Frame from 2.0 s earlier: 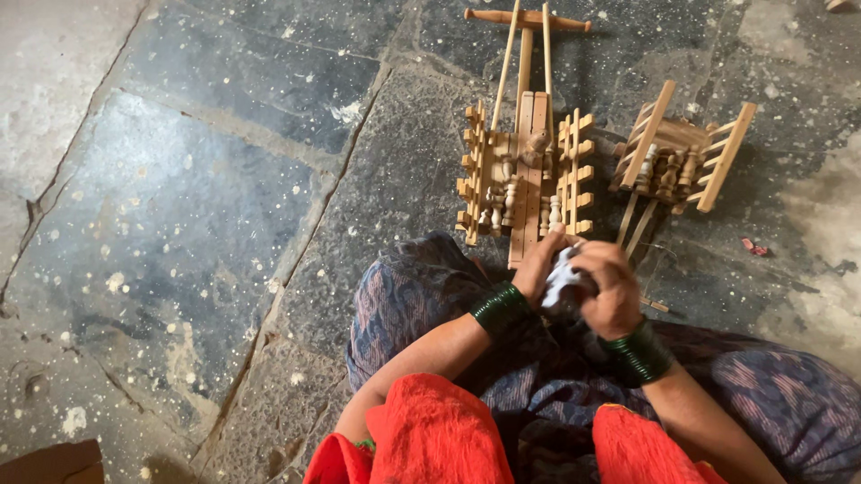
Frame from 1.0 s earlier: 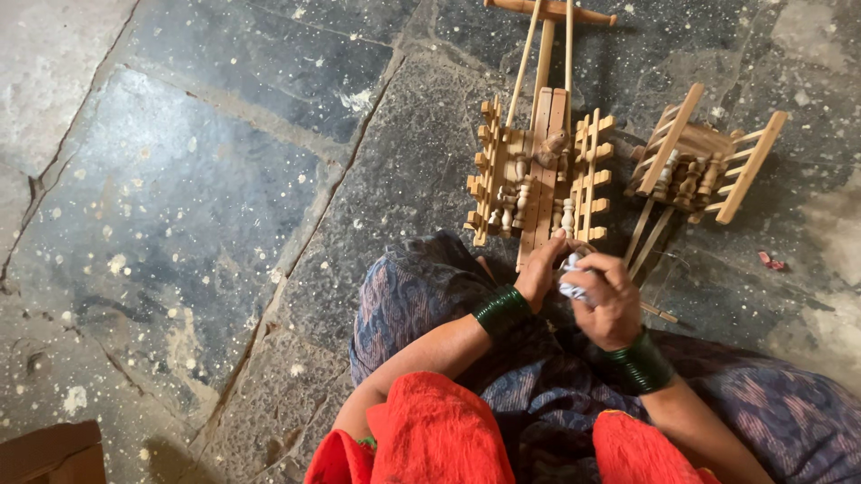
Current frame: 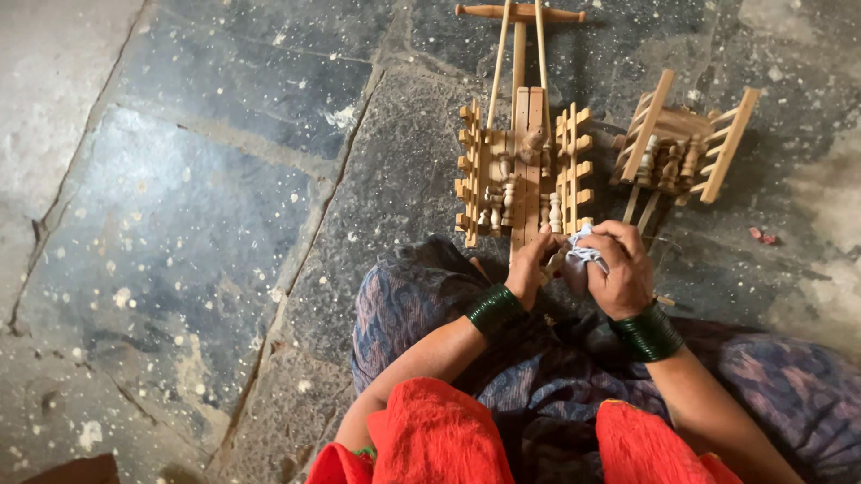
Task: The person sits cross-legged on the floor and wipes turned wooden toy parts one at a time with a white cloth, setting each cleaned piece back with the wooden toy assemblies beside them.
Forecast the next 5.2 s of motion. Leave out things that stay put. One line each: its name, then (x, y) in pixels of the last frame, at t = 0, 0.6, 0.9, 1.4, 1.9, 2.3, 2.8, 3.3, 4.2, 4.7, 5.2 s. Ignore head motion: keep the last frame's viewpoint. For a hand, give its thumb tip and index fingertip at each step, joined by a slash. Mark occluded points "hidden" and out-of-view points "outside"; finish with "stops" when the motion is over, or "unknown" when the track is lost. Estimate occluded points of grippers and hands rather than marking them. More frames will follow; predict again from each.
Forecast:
white cloth: (585, 253) (575, 264) (532, 316) (578, 260) (563, 270) (579, 281) (597, 284) (600, 289) (573, 290) (587, 292) (590, 285)
pale turned wooden spindle: (556, 261) (541, 270) (529, 275) (534, 274) (541, 269) (560, 272) (559, 273) (563, 277) (551, 278) (558, 273) (562, 280)
left hand: (545, 227)/(570, 240) (525, 234)/(555, 247) (511, 246)/(542, 257) (525, 252)/(542, 247) (538, 259)/(551, 246) (548, 276)/(556, 254) (548, 281)/(550, 264) (529, 261)/(545, 290) (549, 283)/(548, 271) (538, 270)/(546, 272) (528, 264)/(539, 289)
right hand: (588, 255)/(582, 245) (576, 275)/(571, 264) (536, 315)/(529, 305) (578, 279)/(583, 263) (570, 280)/(559, 277) (566, 289)/(569, 254) (568, 276)/(576, 258) (575, 284)/(578, 256) (580, 272)/(575, 263) (565, 283)/(570, 260) (589, 282)/(576, 259)

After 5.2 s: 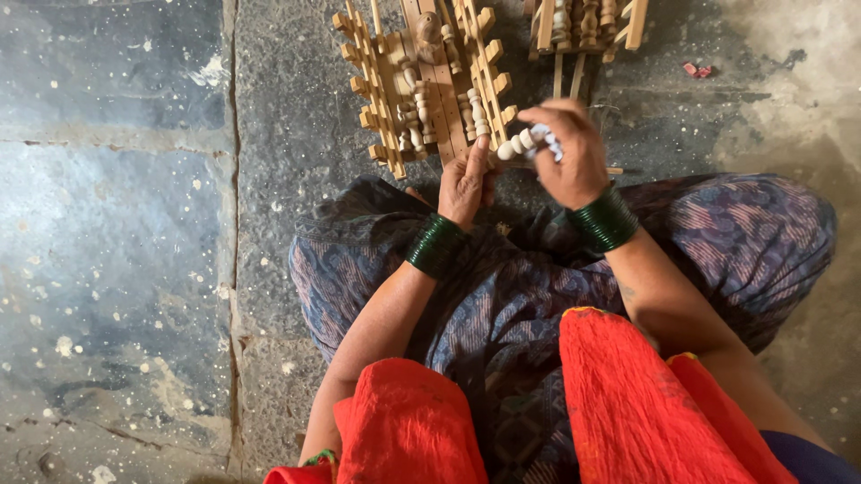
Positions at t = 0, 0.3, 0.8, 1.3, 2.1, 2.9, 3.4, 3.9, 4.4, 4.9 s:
white cloth: (545, 140) (560, 170) (598, 151) (604, 43) hidden (557, 104) (544, 150) (551, 137) (554, 142) (563, 160)
pale turned wooden spindle: (515, 145) (514, 148) (543, 116) (580, 2) (581, 15) stops
pale turned wooden spindle: (478, 112) (478, 112) (478, 112) (478, 112) hidden (522, 88) (517, 131) (515, 118) (514, 129) (516, 144)
left hand: (478, 140)/(497, 166) (481, 142)/(499, 164) (488, 142)/(491, 130) (542, 188)/(544, 181) (553, 205)/(553, 196) (516, 147)/(524, 142) (519, 157)/(516, 143) (512, 154)/(503, 117) (526, 164)/(485, 97) (529, 178)/(494, 110)
right hand: (543, 138)/(523, 116) (542, 147)/(524, 129) (567, 138)/(559, 122) (591, 39)/(586, 8) (509, 121)/(460, 70) (526, 128)/(528, 43) (528, 163)/(524, 106) (515, 159)/(528, 89) (530, 164)/(518, 98) (535, 168)/(518, 118)

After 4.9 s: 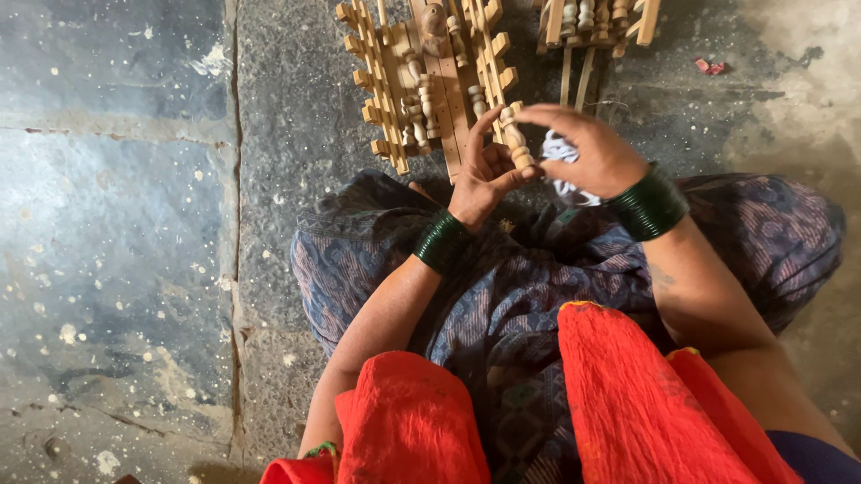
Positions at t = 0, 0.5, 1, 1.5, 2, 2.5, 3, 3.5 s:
white cloth: (564, 159) (534, 185) (580, 120) (528, 146) (534, 157) (539, 135) (535, 151) (546, 170)
pale turned wooden spindle: (517, 142) (530, 141) (545, 175) (530, 153) (495, 133) (514, 147) (502, 140) (513, 146)
left hand: (529, 176)/(496, 107) (527, 192)/(518, 124) (546, 216)/(544, 136) (538, 190)/(513, 119) (508, 159)/(476, 108) (524, 180)/(492, 113) (519, 171)/(476, 112) (526, 185)/(496, 113)
right hand: (535, 166)/(519, 117) (531, 161)/(509, 162) (583, 92)/(569, 80) (544, 122)/(518, 117) (523, 155)/(511, 130) (529, 137)/(520, 121) (518, 167)/(524, 142) (530, 151)/(525, 142)

